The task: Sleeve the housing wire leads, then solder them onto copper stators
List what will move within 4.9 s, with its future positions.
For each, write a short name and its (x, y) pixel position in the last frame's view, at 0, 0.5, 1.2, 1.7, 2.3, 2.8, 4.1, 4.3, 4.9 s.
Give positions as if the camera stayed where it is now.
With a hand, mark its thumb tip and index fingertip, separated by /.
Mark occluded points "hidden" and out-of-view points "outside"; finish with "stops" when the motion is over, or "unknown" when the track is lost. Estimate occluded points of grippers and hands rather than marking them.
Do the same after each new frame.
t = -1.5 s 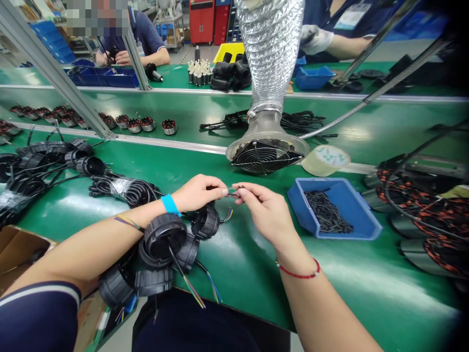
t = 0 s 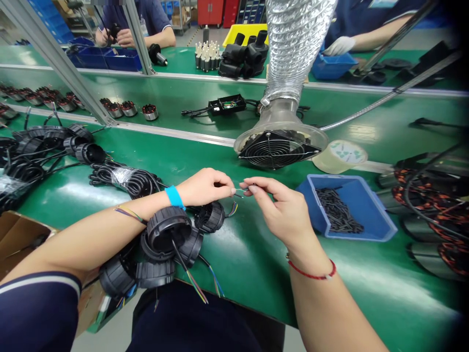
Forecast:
black round housing with wire leads: (218, 190) (218, 188) (220, 188) (217, 190) (207, 186) (207, 187) (211, 177) stops
small black sleeve pieces: (245, 189) (240, 189) (242, 187) (238, 190) (235, 180) (233, 177) hidden hidden hidden
left hand: (234, 191)/(231, 198) (234, 188)/(231, 195) (231, 188)/(227, 197) (232, 188)/(230, 195) (220, 184)/(225, 187) (220, 185)/(223, 189) (227, 221)/(233, 218) (217, 225)/(230, 229) (234, 198)/(234, 203)
right hand: (252, 188)/(241, 185) (247, 187)/(236, 182) (247, 189)/(238, 183) (242, 185)/(240, 188) (233, 181)/(232, 176) (224, 182)/(227, 180) (309, 200)/(308, 195) (311, 195)/(308, 195) (329, 180)/(327, 179)

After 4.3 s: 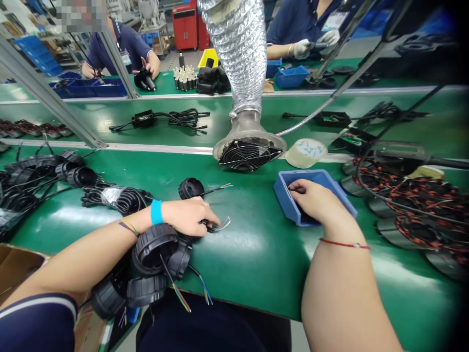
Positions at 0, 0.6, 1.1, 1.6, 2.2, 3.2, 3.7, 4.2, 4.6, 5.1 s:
black round housing with wire leads: (201, 224) (200, 215) (200, 217) (199, 217) (198, 212) (198, 219) stops
small black sleeve pieces: hidden (294, 177) (229, 194) (227, 194) (227, 188) (232, 193) (230, 204) stops
left hand: (205, 229)/(217, 232) (215, 202)/(217, 207) (218, 204)/(219, 210) (218, 206)/(218, 212) (212, 194)/(210, 199) (216, 201)/(215, 212) (214, 207)/(215, 217) stops
right hand: (287, 191)/(285, 191) (292, 177)/(292, 176) (228, 193)/(229, 193) (230, 196)/(226, 195) (224, 189)/(226, 189) (230, 192)/(231, 189) (231, 204)/(229, 204) (231, 206)/(230, 205) stops

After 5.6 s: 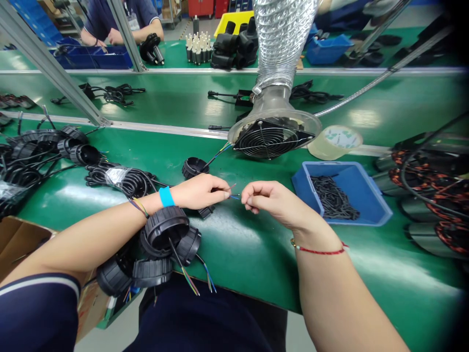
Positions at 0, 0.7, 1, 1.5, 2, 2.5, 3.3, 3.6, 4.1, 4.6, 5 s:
black round housing with wire leads: (206, 209) (206, 209) (206, 210) (206, 207) (204, 205) (205, 204) (199, 173) stops
black round housing with wire leads: (167, 228) (167, 228) (167, 228) (167, 228) (167, 228) (167, 228) (167, 228) (167, 228) (182, 205) (195, 194) (205, 186)
small black sleeve pieces: (243, 199) (237, 186) (237, 189) (236, 194) (232, 184) (231, 187) hidden hidden hidden hidden hidden
left hand: (228, 195)/(225, 203) (230, 199)/(225, 206) (229, 200)/(225, 206) (214, 194)/(217, 197) (219, 192)/(218, 194) (221, 192)/(221, 194) (189, 126)/(194, 127) (179, 190)/(185, 189) (179, 215)/(180, 218) (247, 183)/(244, 185) (243, 172)/(232, 171)
right hand: (246, 202)/(243, 203) (241, 181)/(243, 181) (240, 185)/(241, 187) (235, 192)/(234, 195) (232, 191)/(231, 183) (230, 185)/(233, 189) (306, 184)/(303, 182) (300, 182)/(299, 181) (300, 179)/(295, 176) (308, 173)/(299, 173) (315, 174)/(311, 174)

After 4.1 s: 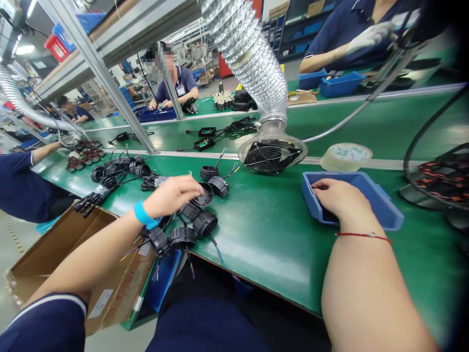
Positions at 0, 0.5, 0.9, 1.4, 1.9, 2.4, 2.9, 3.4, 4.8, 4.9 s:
black round housing with wire leads: (202, 194) (209, 188) (215, 183) (204, 179) (211, 194) (213, 193) (213, 194) (215, 198) (220, 195) (220, 195)
small black sleeve pieces: hidden hidden hidden (317, 175) (249, 176) (247, 179) (246, 181) (246, 192) (247, 187) (247, 188)
left hand: (198, 192)/(199, 198) (247, 182)/(245, 184) (236, 169)/(231, 171) (238, 178)/(239, 181) (241, 182)/(241, 187) (242, 184)/(240, 189) (241, 184)/(240, 188) (242, 191)/(239, 194) (234, 190)/(237, 194) (234, 189)/(236, 193)
right hand: (310, 190)/(308, 189) (316, 184)/(310, 185) (319, 183)/(319, 185) (312, 173)/(313, 177) (254, 178)/(245, 178) (253, 179)/(244, 181) (250, 183)/(244, 184) (244, 191)/(244, 198) (247, 184)/(248, 190) (247, 186)/(249, 191)

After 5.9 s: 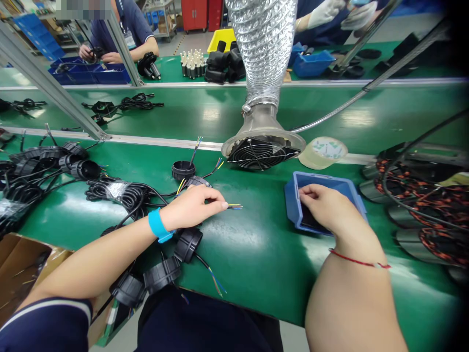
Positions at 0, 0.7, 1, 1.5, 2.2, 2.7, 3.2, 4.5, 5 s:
black round housing with wire leads: (204, 209) (204, 210) (204, 208) (203, 208) (199, 210) (196, 189) (195, 182) stops
black round housing with wire leads: hidden hidden hidden hidden hidden (171, 225) (168, 228) (195, 219) (194, 220)
small black sleeve pieces: hidden (264, 190) (240, 200) (240, 198) (235, 208) hidden hidden hidden hidden
small black sleeve pieces: hidden hidden hidden hidden hidden hidden hidden (298, 179) (236, 192)
left hand: (227, 205)/(223, 212) (228, 204)/(221, 213) (228, 203)/(219, 213) (227, 203)/(219, 212) (215, 208)/(218, 212) (196, 171)/(199, 170) (177, 194)/(172, 197) (223, 196)/(222, 201) (221, 198)/(219, 205)
right hand: (297, 196)/(296, 198) (271, 186)/(274, 183) (246, 196)/(246, 194) (245, 197)/(240, 195) (237, 205)/(233, 208) (285, 178)/(286, 170) (295, 198)/(293, 196) (294, 177)/(290, 175) (237, 193)/(236, 189)

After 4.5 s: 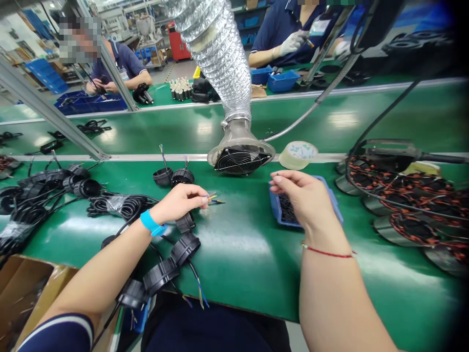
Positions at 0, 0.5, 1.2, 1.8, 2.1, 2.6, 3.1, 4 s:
small black sleeve pieces: (273, 180) (218, 195) (219, 196) (219, 197) (218, 199) (216, 201) (217, 197) (211, 209)
left hand: (209, 200)/(209, 205) (208, 201)/(207, 208) (208, 200)/(207, 207) (206, 199)/(204, 207) (205, 203)/(203, 211) (207, 206)/(203, 215) (206, 206)/(202, 214) (208, 210)/(205, 220)
right hand: (268, 178)/(267, 177) (219, 195)/(219, 193) (221, 198)/(217, 195) (220, 199)/(216, 193) (220, 200)/(216, 199) (219, 201)/(213, 201) (219, 195)/(221, 194) (213, 205)/(214, 209)

